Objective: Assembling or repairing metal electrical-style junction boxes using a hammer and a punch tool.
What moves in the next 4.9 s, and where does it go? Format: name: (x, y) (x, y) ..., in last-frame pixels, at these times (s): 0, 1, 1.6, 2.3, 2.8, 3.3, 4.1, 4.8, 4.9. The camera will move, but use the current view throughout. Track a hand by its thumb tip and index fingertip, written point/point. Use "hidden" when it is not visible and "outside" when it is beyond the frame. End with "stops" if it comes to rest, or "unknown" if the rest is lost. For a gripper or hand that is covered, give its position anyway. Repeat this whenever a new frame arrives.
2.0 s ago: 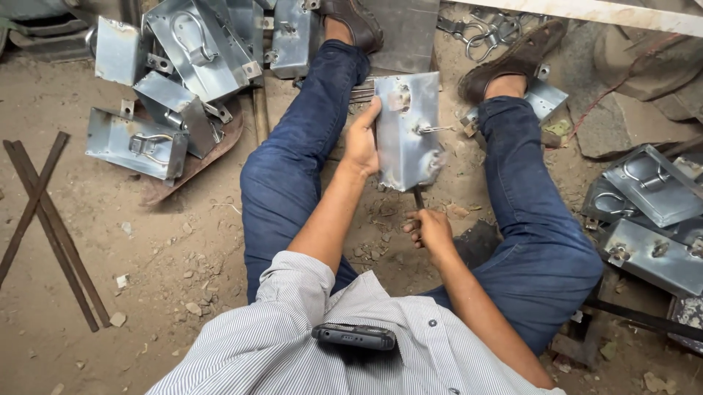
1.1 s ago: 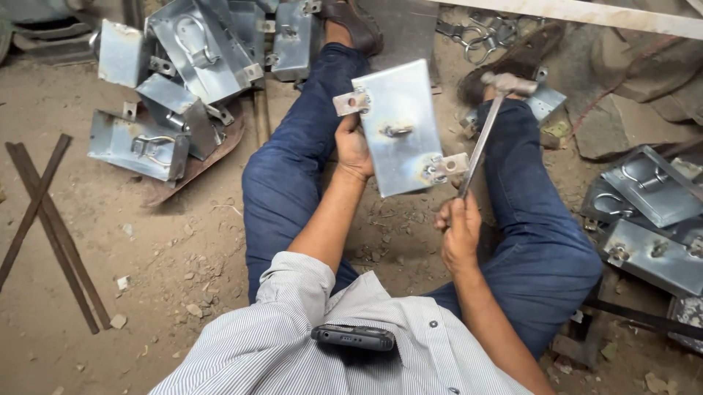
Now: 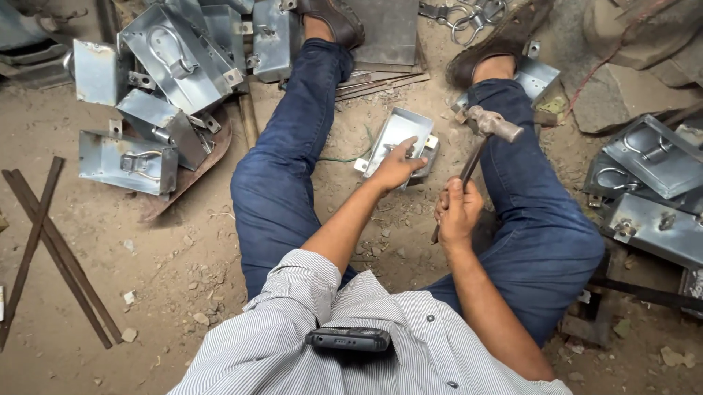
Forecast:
galvanized metal box with ring: (400, 143) (410, 153) (412, 157) (412, 158) (419, 162) stops
ball-peen hammer: (471, 162) (460, 176) (446, 172) (464, 153) (443, 175) (451, 169) (447, 175) (448, 169) (444, 174)
left hand: (424, 158)/(417, 139) (404, 177)/(401, 148) (389, 171)/(398, 152) (390, 173)/(398, 152) (398, 176)/(406, 155) (424, 193)/(425, 165) (423, 216)/(431, 165) stops
right hand: (458, 180)/(448, 190) (452, 184)/(442, 195) (455, 177)/(445, 192) (462, 167)/(451, 179) (437, 182)/(439, 192) (450, 180)/(443, 191) stops

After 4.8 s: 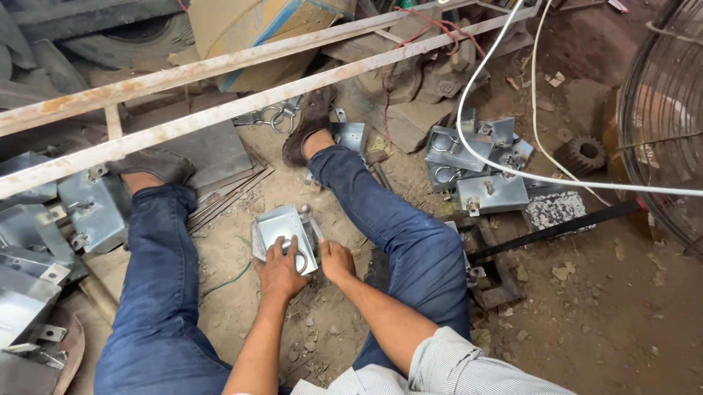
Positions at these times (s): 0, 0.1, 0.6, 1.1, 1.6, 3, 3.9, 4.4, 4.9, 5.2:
galvanized metal box with ring: (286, 238) (284, 239) (281, 244) (275, 232) (267, 227) (281, 234) (277, 229) (268, 224) (123, 230) outside
ball-peen hammer: (315, 229) (315, 234) (319, 222) (324, 214) (325, 213) (318, 216) (313, 223) (322, 221) (310, 228) (301, 232)
left hand: (310, 282)/(293, 237) (311, 282)/(293, 236) (303, 286)/(293, 243) (296, 256)/(279, 228) (284, 244)/(270, 225) (286, 274)/(271, 269) (292, 269)/(279, 256) (287, 248)/(288, 245) (93, 263)/(94, 256) outside
right hand: (322, 238)/(324, 248) (321, 240)/(323, 253) (317, 236)/(322, 253) (317, 225)/(327, 241) (318, 222)/(324, 236) (321, 223)/(324, 240) (313, 228)/(317, 244) (320, 224)/(319, 238) (309, 233)/(314, 245) (304, 240)/(313, 249)

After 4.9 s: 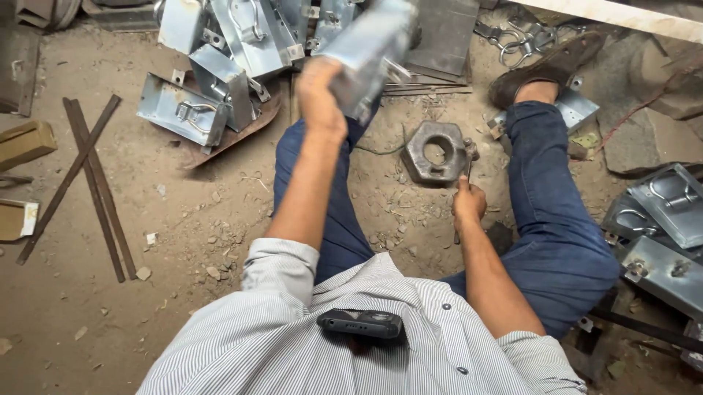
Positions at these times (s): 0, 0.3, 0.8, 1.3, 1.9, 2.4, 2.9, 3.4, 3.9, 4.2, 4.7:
galvanized metal box with ring: (365, 55) (197, 39) (147, 44) (166, 87) stops
ball-peen hammer: (467, 173) (457, 170) (453, 168) (446, 171) (450, 184) (450, 191) (448, 188) (451, 190) (457, 188) (465, 191) (455, 191)
left hand: (332, 65)/(335, 60) (176, 25)/(185, 40) (179, 61)/(148, 39) (267, 92)/(254, 69) (420, 228)/(426, 215) (424, 232)/(426, 218) (432, 243)/(440, 222) (436, 241)/(448, 216) (368, 322)/(368, 290) outside/(520, 337) (507, 190)/(515, 168)
right hand: (462, 176)/(456, 190) (454, 178)/(453, 192) (451, 178)/(453, 190) (441, 182)/(445, 188) (439, 200)/(455, 193) (439, 214)/(453, 207) (445, 213)/(449, 208) (451, 209)/(455, 202) (460, 212)/(463, 206) (462, 215)/(466, 209) (460, 208)/(463, 200)

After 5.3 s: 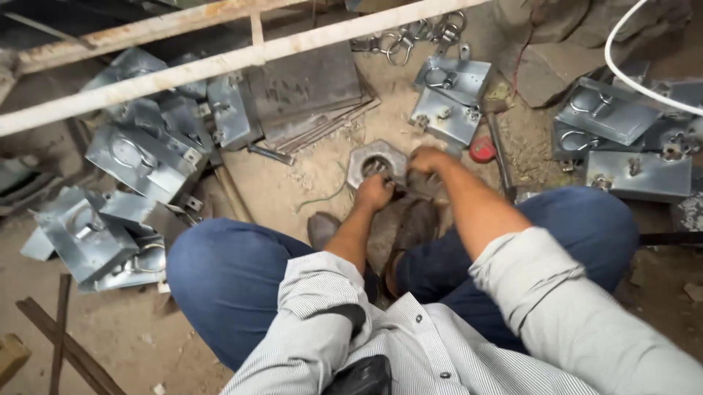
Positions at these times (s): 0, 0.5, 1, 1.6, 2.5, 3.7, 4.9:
ball-peen hammer: (387, 178) (397, 190) (396, 192) (384, 196) (390, 190) (409, 180) (445, 137)
galvanized metal box with ring: (445, 116) (438, 119) (441, 123) (373, 151) (372, 162) (367, 159) (375, 150)
left hand: (394, 182)/(391, 176) (382, 201)/(383, 185) (365, 191)/(368, 183) (363, 145)/(356, 128) (364, 168)/(346, 147) (357, 160)/(343, 147) (362, 154)/(352, 148)
right hand: (409, 165)/(410, 164) (436, 117)/(453, 107) (454, 113)/(461, 114) (374, 150)/(376, 145) (401, 192)/(407, 195) (424, 180)/(423, 186) (451, 156)/(453, 147)

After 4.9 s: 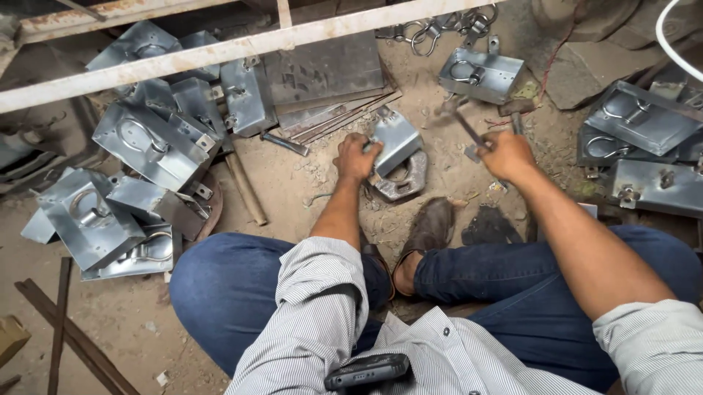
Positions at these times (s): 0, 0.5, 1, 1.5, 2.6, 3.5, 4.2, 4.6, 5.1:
ball-peen hammer: (470, 132) (439, 136) (435, 151) (434, 158) (441, 144) (447, 141) (439, 155) (434, 156) (422, 158)
galvanized metal box with ring: (392, 140) (406, 164) (408, 164) (407, 168) (409, 165) (411, 165) (408, 167) (405, 171) (401, 167)
left hand: (380, 145)/(369, 138) (395, 175)/(392, 148) (407, 171)/(389, 144) (406, 171)/(388, 144) (408, 171)/(388, 145) (410, 171)/(390, 145) (408, 175)/(388, 146) (390, 182)/(392, 146) (377, 153)/(383, 140)
right hand: (475, 152)/(477, 143) (442, 149)/(446, 158) (442, 154)/(451, 170) (436, 161)/(448, 175) (433, 152)/(443, 162) (447, 148)/(449, 163) (441, 156)/(441, 176) (435, 159)/(437, 173) (422, 166)/(424, 182)

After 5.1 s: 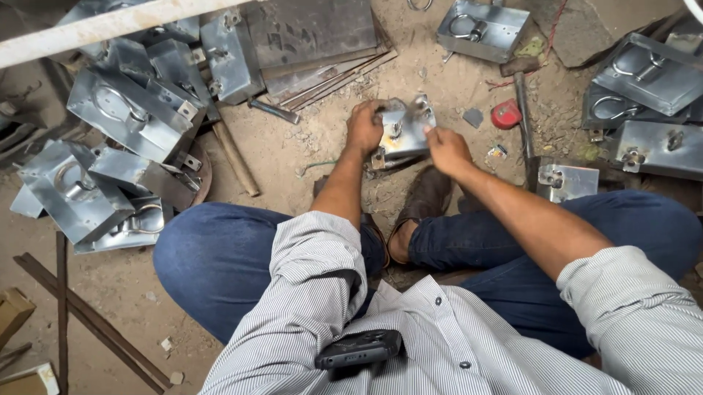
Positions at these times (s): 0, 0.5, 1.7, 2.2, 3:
ball-peen hammer: (426, 123) (425, 112) (409, 132) (410, 132) (476, 86)
left hand: (377, 118)/(385, 103) (381, 114)/(378, 100) (371, 113)/(373, 99) (373, 118)/(376, 103) (414, 148)/(409, 134)
right hand: (427, 131)/(429, 149) (424, 120)/(429, 139) (411, 146)/(421, 154) (417, 139)/(423, 155) (474, 88)/(467, 113)

